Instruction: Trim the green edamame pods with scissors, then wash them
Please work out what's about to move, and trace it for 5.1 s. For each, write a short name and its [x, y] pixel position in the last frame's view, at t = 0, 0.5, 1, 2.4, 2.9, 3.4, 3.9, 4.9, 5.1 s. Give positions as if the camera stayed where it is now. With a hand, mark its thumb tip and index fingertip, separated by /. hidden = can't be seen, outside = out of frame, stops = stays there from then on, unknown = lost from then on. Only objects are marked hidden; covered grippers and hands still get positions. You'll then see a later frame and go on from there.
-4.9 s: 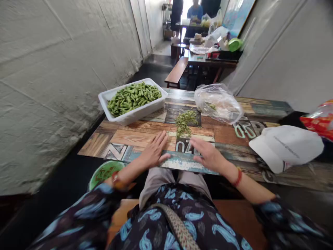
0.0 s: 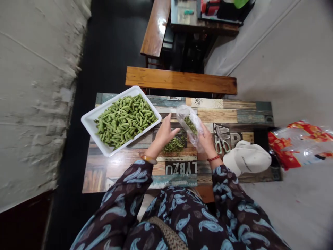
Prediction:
clear plastic bag with scraps: [191, 126] [178, 140] hidden [140, 161] [139, 161] [137, 166] [136, 171] [118, 183] [81, 206]
pile of green pod trimmings: [174, 144] [174, 144] [174, 144] [174, 144] [174, 144] [166, 142] [167, 142] [168, 148] [168, 148]
left hand: [177, 128]/[170, 114] [173, 136]/[175, 132] unknown
right hand: [200, 132]/[199, 121] [185, 145]/[176, 138] [198, 118]/[199, 109] [199, 149]/[202, 138] [211, 152]/[218, 146] [160, 149]/[168, 135] [165, 142]/[163, 140] [129, 173]/[126, 166] [85, 212]/[81, 218]

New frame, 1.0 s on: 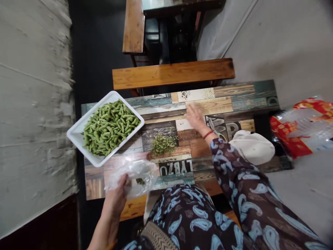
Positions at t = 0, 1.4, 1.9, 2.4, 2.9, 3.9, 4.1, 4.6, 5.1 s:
clear plastic bag with scraps: hidden [123, 170] [125, 169] [125, 175] [124, 181] [95, 204] [71, 224] [65, 226] [81, 208]
pile of green pod trimmings: [163, 144] [163, 144] [163, 144] [155, 146] [155, 145] [158, 151] stops
right hand: [183, 116]/[183, 107] [189, 148]/[192, 136] [202, 151]/[210, 142] [149, 154]/[155, 139] [152, 146]/[151, 144] [118, 184]/[115, 176] [81, 224]/[79, 230] [66, 233]/[62, 231] [86, 215]/[87, 211]

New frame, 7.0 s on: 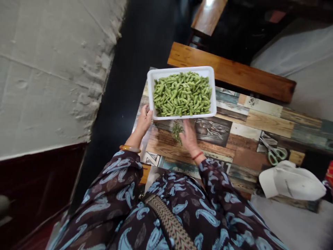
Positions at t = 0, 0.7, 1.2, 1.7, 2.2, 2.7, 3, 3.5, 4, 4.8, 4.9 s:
pile of green pod trimmings: [177, 131] [155, 137] [156, 138] [156, 138] [156, 138] [156, 138] [156, 138] hidden hidden [140, 135] [141, 134]
left hand: [151, 113]/[148, 107] [159, 155]/[144, 144] [153, 155]/[141, 147] [153, 155]/[142, 147] [152, 155]/[142, 148] [152, 155]/[142, 147] [152, 156]/[141, 148] [147, 155]/[138, 147] [137, 136]/[134, 125] [138, 135]/[140, 123] [138, 136]/[139, 124]
right hand: [184, 134]/[188, 122] [162, 137]/[163, 126] [162, 138]/[164, 126] [164, 138]/[165, 126] [164, 138]/[165, 126] [163, 138]/[164, 126] [163, 138]/[164, 126] [145, 140]/[146, 128] [139, 133]/[137, 122] [146, 134]/[150, 124] [154, 135]/[159, 125]

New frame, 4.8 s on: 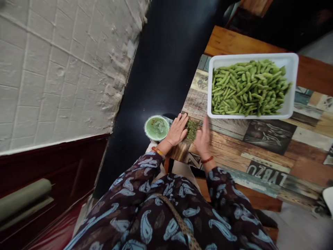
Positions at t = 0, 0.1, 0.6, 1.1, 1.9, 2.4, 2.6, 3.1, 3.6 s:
white tray of edamame pods: [252, 86] [252, 86] [252, 86] [252, 86] [252, 86] [252, 86] [252, 86] [250, 84] [245, 85]
pile of green pod trimmings: [192, 130] [192, 129] [189, 127] [157, 112] hidden hidden hidden hidden hidden
left hand: [188, 130]/[189, 117] [187, 131]/[189, 118] [164, 117]/[165, 106] [145, 115]/[150, 107] [161, 121]/[166, 111] [183, 132]/[192, 123] [189, 129]/[191, 118] [225, 101]/[220, 100] [213, 106]/[213, 98]
right hand: [200, 130]/[205, 118] [207, 132]/[214, 121] [193, 127]/[202, 117] [163, 117]/[169, 107] [161, 128]/[170, 119] [183, 139]/[190, 129] [239, 158]/[249, 153] [207, 139]/[218, 129] [230, 130]/[244, 123]

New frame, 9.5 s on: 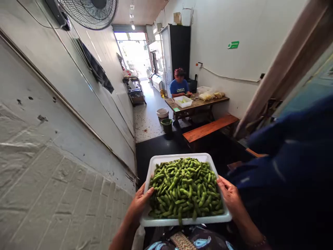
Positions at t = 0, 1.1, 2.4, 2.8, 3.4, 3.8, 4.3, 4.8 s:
white tray of edamame pods: [184, 189] [140, 99] [136, 86] [138, 84] [139, 79] [144, 77] [144, 76] [143, 75]
right hand: [215, 178]/[210, 173] [153, 99]/[151, 101] [142, 84]/[143, 87] unknown

